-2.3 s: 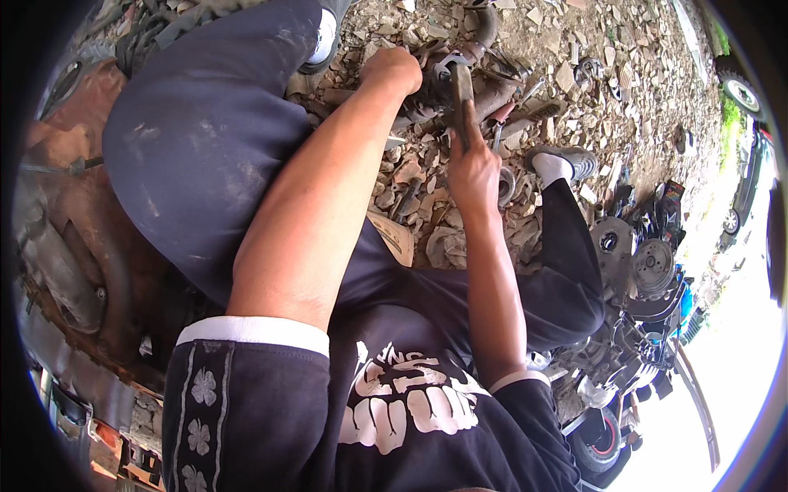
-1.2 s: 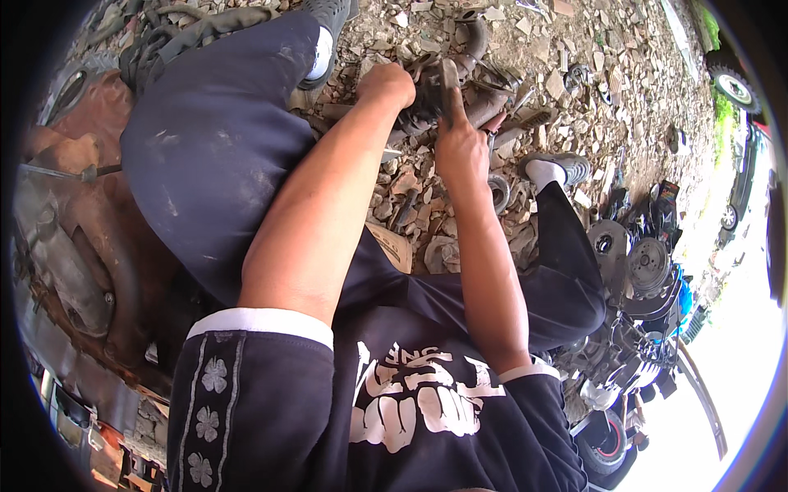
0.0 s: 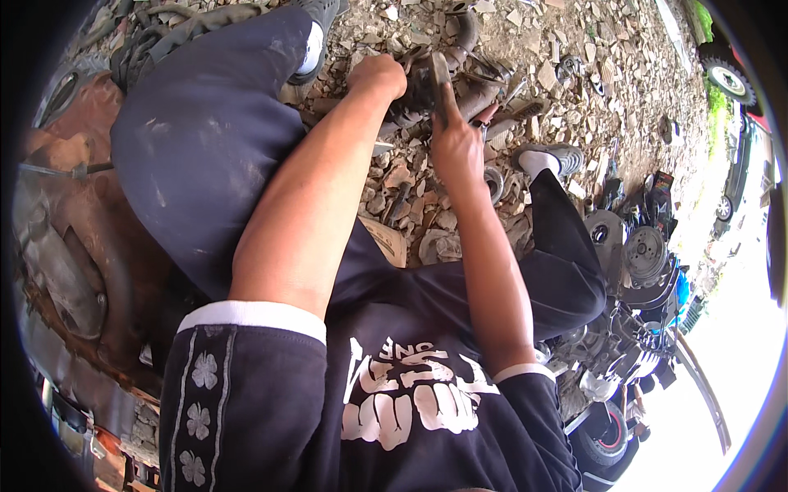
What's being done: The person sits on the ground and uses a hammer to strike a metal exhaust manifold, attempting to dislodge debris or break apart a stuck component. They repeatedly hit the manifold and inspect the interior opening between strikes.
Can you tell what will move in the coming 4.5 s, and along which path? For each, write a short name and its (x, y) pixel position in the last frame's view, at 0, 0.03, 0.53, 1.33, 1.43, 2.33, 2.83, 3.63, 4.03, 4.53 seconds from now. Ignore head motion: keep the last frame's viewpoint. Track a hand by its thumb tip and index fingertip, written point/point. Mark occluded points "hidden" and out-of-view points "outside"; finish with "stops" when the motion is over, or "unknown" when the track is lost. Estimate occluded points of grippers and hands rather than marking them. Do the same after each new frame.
wooden-handled wire brush: (443, 93) (444, 90) (469, 130) (468, 112) (451, 109) (453, 117) (465, 121) (463, 111) (457, 115) (453, 124)
left hand: (390, 84)/(386, 79) (391, 84)/(386, 79) (391, 81)/(386, 76) (390, 83)/(385, 77) (387, 87)/(384, 79) (394, 82)/(389, 77) (403, 80)/(389, 78) (424, 85)/(384, 77) stops
right hand: (443, 120)/(454, 89) (443, 117)/(454, 87) (465, 152)/(481, 128) (453, 137)/(474, 108) (447, 137)/(464, 106) (453, 141)/(466, 110) (462, 149)/(476, 119) (455, 137)/(470, 114) (449, 143)/(468, 115) (447, 155)/(463, 125)

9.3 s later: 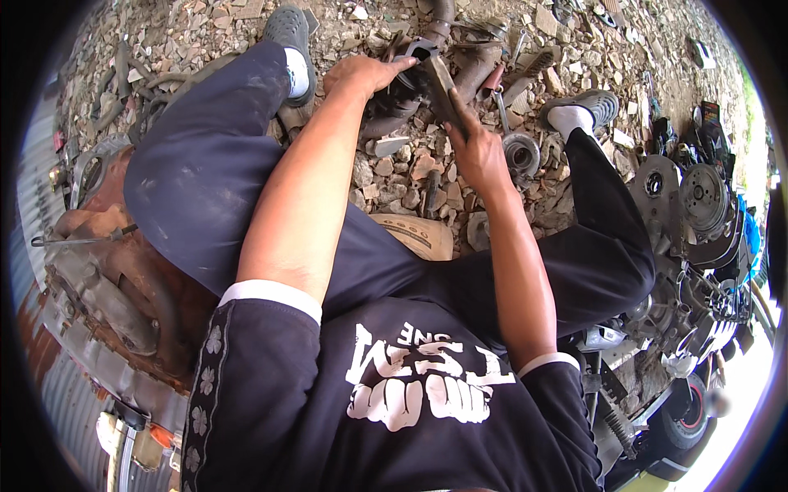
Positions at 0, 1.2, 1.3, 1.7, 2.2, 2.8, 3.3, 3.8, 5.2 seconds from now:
wooden-handled wire brush: (446, 95) (441, 94) (443, 102) (444, 104) (460, 111) (450, 107) (449, 93) (435, 97) (455, 94)

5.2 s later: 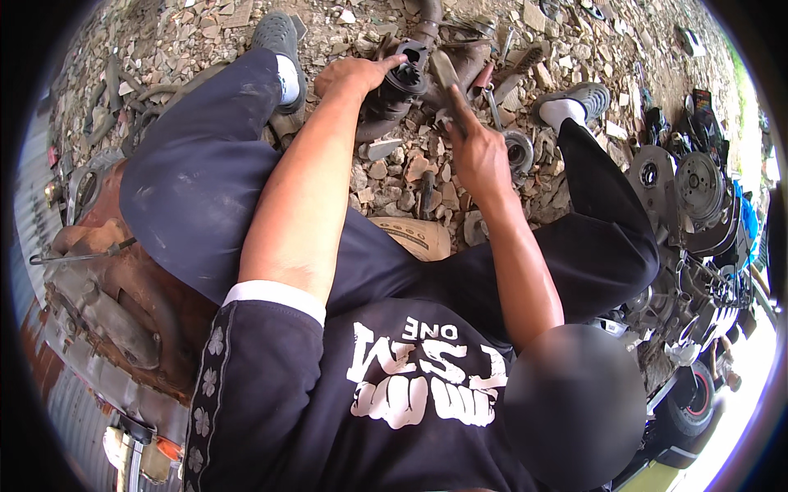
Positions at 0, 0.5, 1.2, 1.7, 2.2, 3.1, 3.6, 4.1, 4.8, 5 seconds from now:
wooden-handled wire brush: (449, 92) (437, 100) (443, 102) (458, 91) (440, 99) (456, 90) (438, 104) (452, 86) (448, 83) (440, 105)

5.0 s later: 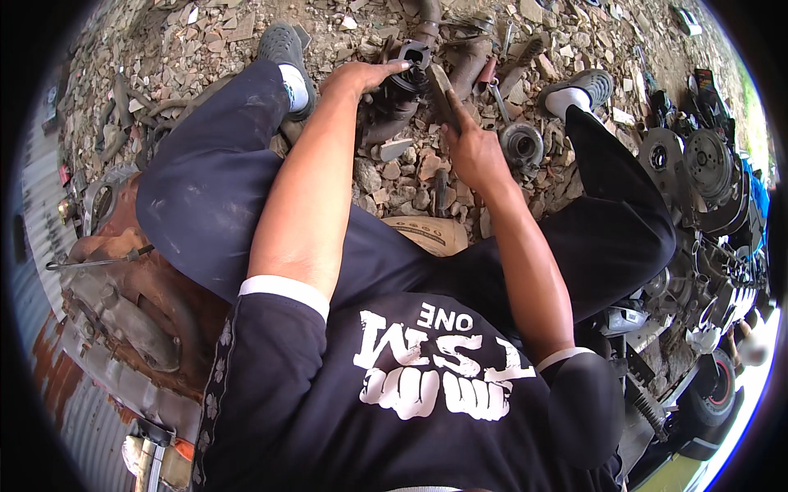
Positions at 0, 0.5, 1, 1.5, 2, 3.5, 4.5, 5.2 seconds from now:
wooden-handled wire brush: (446, 100) (450, 74) (435, 80) (449, 84) (447, 80) (449, 99) (424, 81) (432, 69)
left hand: (404, 65)/(367, 76) (401, 53)/(361, 72) (411, 74)/(378, 79) (411, 80)/(370, 78) (413, 81)/(371, 81) (399, 65)/(367, 78) (401, 62)/(392, 68) (401, 63)/(394, 70)
right hand: (447, 125)/(454, 88) (448, 116)/(456, 79) (446, 108)/(448, 71) (449, 105)/(456, 79) (448, 96)/(457, 75) (451, 118)/(458, 86) (439, 112)/(431, 77) (438, 103)/(439, 67)

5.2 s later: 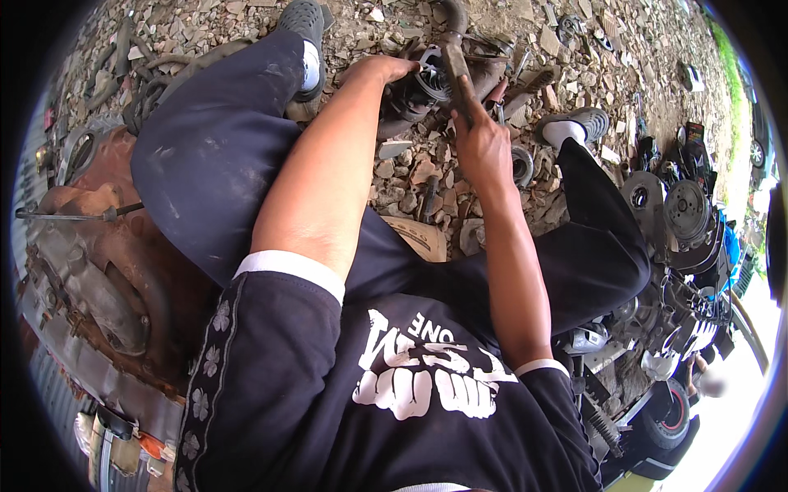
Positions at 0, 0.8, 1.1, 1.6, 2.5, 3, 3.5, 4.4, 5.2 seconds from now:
wooden-handled wire brush: (459, 81) (447, 89) (466, 78) (453, 95) (447, 88) (446, 87) (456, 88) (473, 110) (456, 85)
left hand: (414, 66)/(404, 72) (414, 64)/(405, 73) (413, 69)/(395, 70) (424, 68)/(402, 70) (422, 66)/(391, 70) (423, 65)/(393, 70) (422, 62)/(395, 71) (399, 77)/(376, 78) (392, 81)/(369, 80)
right hand: (457, 114)/(465, 80) (455, 117)/(457, 82) (461, 107)/(472, 74) (463, 133)/(465, 93) (479, 120)/(453, 82) (451, 118)/(453, 84) (455, 122)/(465, 86) (463, 130)/(480, 111) (448, 93)/(461, 81)

